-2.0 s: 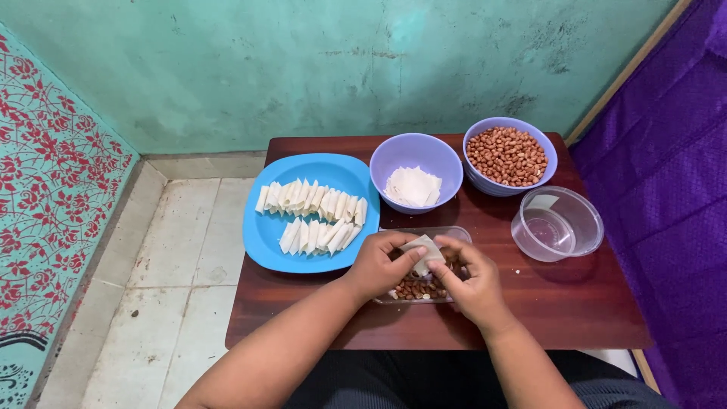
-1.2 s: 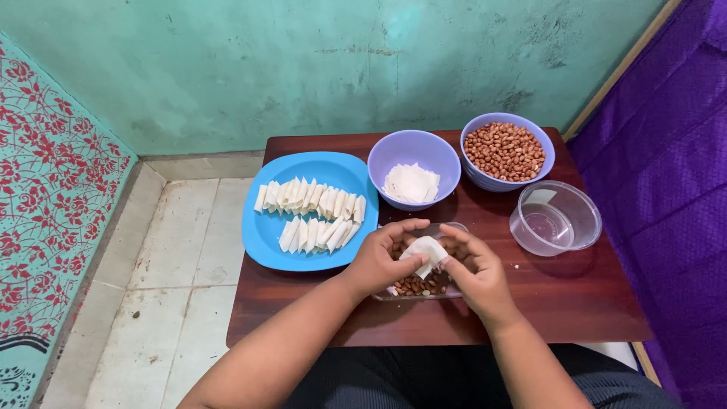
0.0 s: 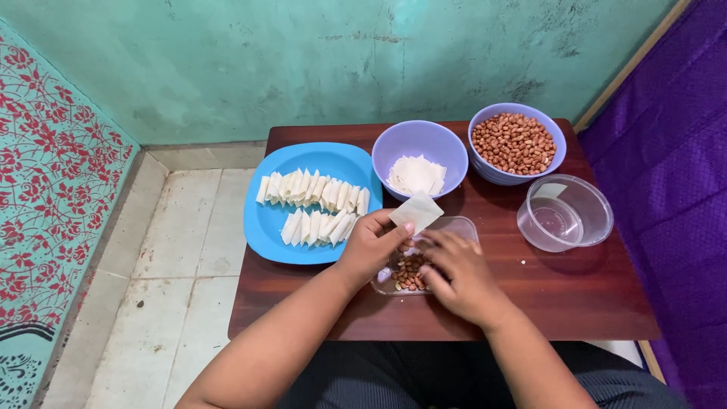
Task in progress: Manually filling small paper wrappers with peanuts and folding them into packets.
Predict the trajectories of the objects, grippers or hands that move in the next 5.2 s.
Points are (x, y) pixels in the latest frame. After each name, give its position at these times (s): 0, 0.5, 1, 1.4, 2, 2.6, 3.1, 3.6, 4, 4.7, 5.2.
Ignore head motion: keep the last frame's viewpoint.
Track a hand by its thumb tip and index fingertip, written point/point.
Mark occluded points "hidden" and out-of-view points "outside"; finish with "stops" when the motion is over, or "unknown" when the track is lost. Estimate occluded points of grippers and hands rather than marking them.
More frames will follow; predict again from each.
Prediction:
small white paper wrapper: (416, 214) (416, 214) (417, 215) (416, 214) (425, 235) (419, 221) (421, 224) (424, 204) (429, 209) stops
small pile of peanuts: (411, 273) (406, 270) (448, 256) (446, 259) (444, 264) (439, 259) stops
left hand: (409, 226)/(411, 220) (407, 226)/(409, 218) (407, 226)/(409, 216) (408, 225)/(409, 214) (421, 248)/(424, 238) (414, 237)/(416, 223) (413, 233)/(417, 225) (420, 220)/(424, 211) (421, 221)/(431, 224) (420, 228)/(427, 225) (420, 228)/(430, 226)
right hand: (421, 268)/(420, 256) (421, 275)/(418, 269) (395, 286)/(400, 281) (409, 285)/(404, 275) (457, 275)/(459, 252) (445, 272)/(446, 265) (453, 264)/(452, 256) (436, 220)/(439, 209) (437, 232)/(436, 221) (436, 239)/(432, 225) (432, 236)/(432, 225)

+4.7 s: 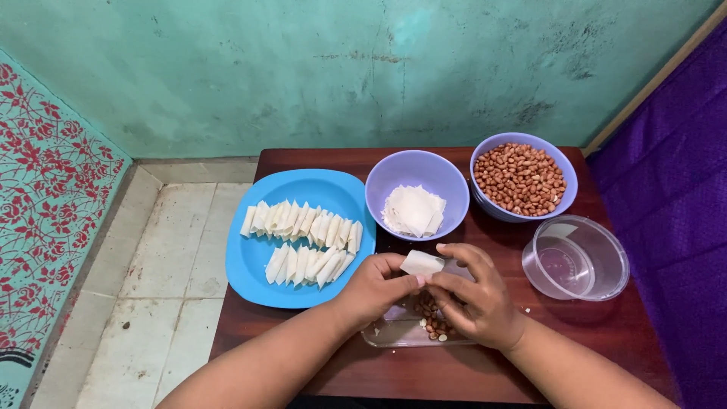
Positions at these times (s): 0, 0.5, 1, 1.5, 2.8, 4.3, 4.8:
left hand: (417, 281)/(425, 276) (417, 280)/(429, 276) (420, 284)/(428, 274) (419, 283)/(429, 274) (416, 274)/(427, 268) (420, 288)/(429, 276) (425, 300)/(427, 293)

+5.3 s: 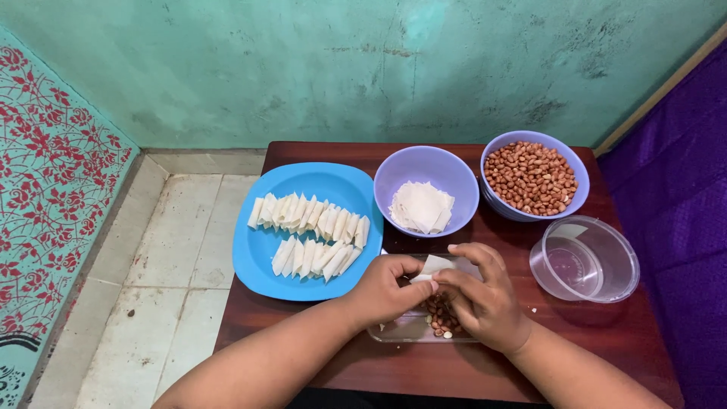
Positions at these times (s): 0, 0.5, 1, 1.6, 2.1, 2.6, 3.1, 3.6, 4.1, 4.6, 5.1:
left hand: (429, 288)/(434, 280) (425, 275)/(435, 274) (429, 270)/(421, 302) (431, 285)/(439, 281) (428, 278)/(438, 273) (429, 279)/(433, 277) (429, 283)/(432, 277) (313, 249)/(313, 244) (317, 262)/(316, 261) (310, 252)/(310, 254) (341, 253)/(338, 252)
right hand: (446, 289)/(440, 277) (441, 291)/(432, 278) (437, 288)/(450, 268) (437, 292)/(442, 263) (446, 280)/(453, 269) (442, 284)/(442, 282) (445, 286)/(445, 283) (455, 320)/(454, 303) (474, 306)/(475, 296) (467, 305)/(471, 299) (502, 277)/(505, 281)

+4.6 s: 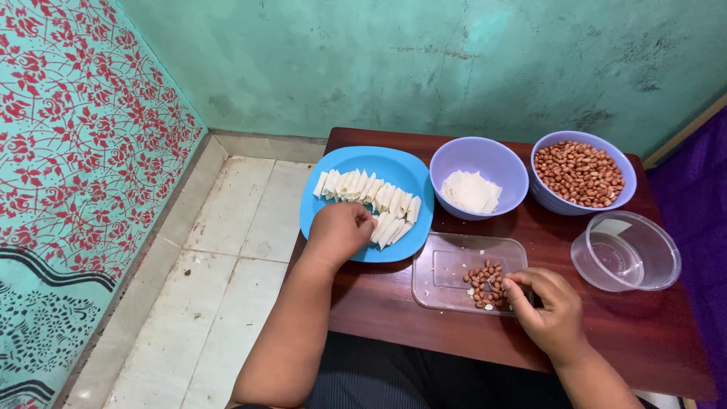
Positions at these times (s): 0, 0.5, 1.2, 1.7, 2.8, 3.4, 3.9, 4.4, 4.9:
small white paper wrapper: hidden hidden hidden hidden (475, 190) (479, 274) (472, 266) (466, 251) (473, 261)
left hand: (369, 223)/(367, 226) (403, 221)/(401, 220) (438, 262)/(434, 260) (445, 253)/(440, 250) (440, 253)/(438, 250) (465, 272)/(473, 268) (462, 273)/(466, 266) (457, 264)/(459, 263) (468, 270)/(466, 272)
right hand: (508, 284)/(513, 279) (544, 263)/(547, 266) (528, 261)/(534, 264) (501, 208)/(501, 198) (491, 182)/(491, 176) (498, 298)/(504, 252) (494, 273)/(498, 258) (494, 291)/(497, 288) (484, 288)/(490, 289)

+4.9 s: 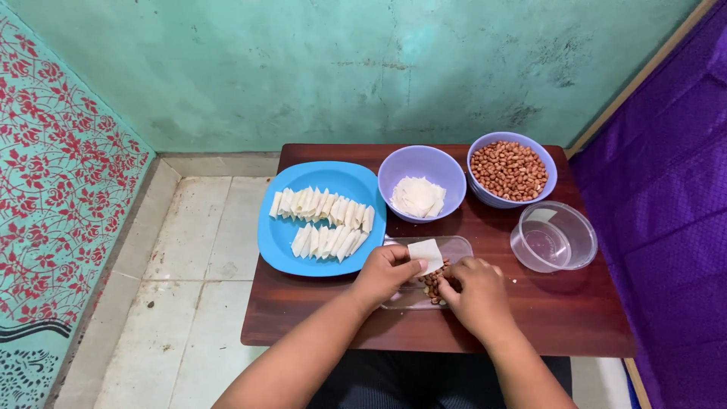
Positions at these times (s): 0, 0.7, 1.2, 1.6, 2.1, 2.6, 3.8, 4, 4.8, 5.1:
small white paper wrapper: (426, 256) (428, 252) (429, 253) (429, 255) (427, 253) (424, 256) (425, 264) stops
left hand: (422, 265)/(421, 267) (422, 265)/(422, 273) (421, 271)/(427, 260) (421, 272)/(428, 260) (421, 266)/(421, 271) (422, 270)/(423, 270) (424, 278)/(429, 272) (423, 278)/(429, 271) (427, 284)/(431, 270) (421, 277)/(426, 268)
right hand: (439, 278)/(445, 278) (430, 279)/(435, 272) (430, 279)/(432, 267) (430, 276)/(434, 268) (435, 277)/(436, 266) (434, 281)/(434, 273) (445, 275)/(443, 265) (433, 282)/(435, 269) (433, 283)/(431, 273) (433, 280)/(438, 273)

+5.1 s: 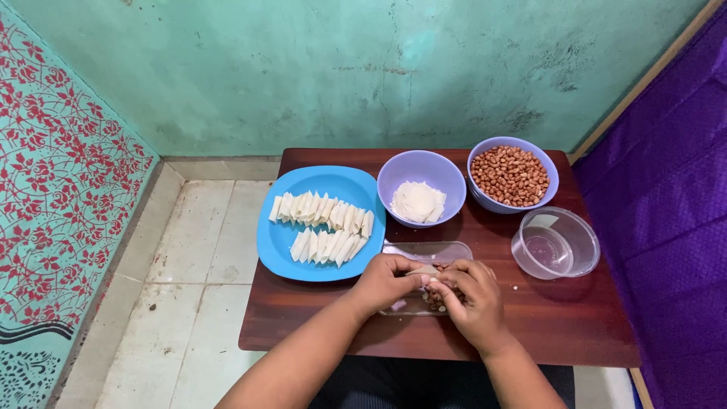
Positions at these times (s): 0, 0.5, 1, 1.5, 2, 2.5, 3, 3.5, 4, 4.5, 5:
small white paper wrapper: (424, 273) (425, 270) (430, 274) (429, 274) (427, 276) (434, 277) (431, 273) (302, 247) (298, 247) (295, 248) (290, 248)
left hand: (422, 283)/(427, 273) (421, 278)/(426, 274) (427, 280)/(431, 278) (424, 283)/(426, 276) (427, 287)/(429, 268) (425, 283)/(430, 272) (424, 281)/(426, 273) (317, 241)/(317, 236) (323, 247)/(323, 247) (320, 242)/(318, 244) (437, 303)/(445, 273)
right hand: (434, 286)/(438, 279) (431, 288)/(433, 280) (435, 284)/(440, 276) (429, 292)/(436, 257) (432, 285)/(432, 275) (436, 283)/(435, 274) (439, 279)/(444, 272) (434, 281)/(439, 268) (432, 284)/(438, 270) (434, 282)/(437, 270) (416, 298)/(412, 278)

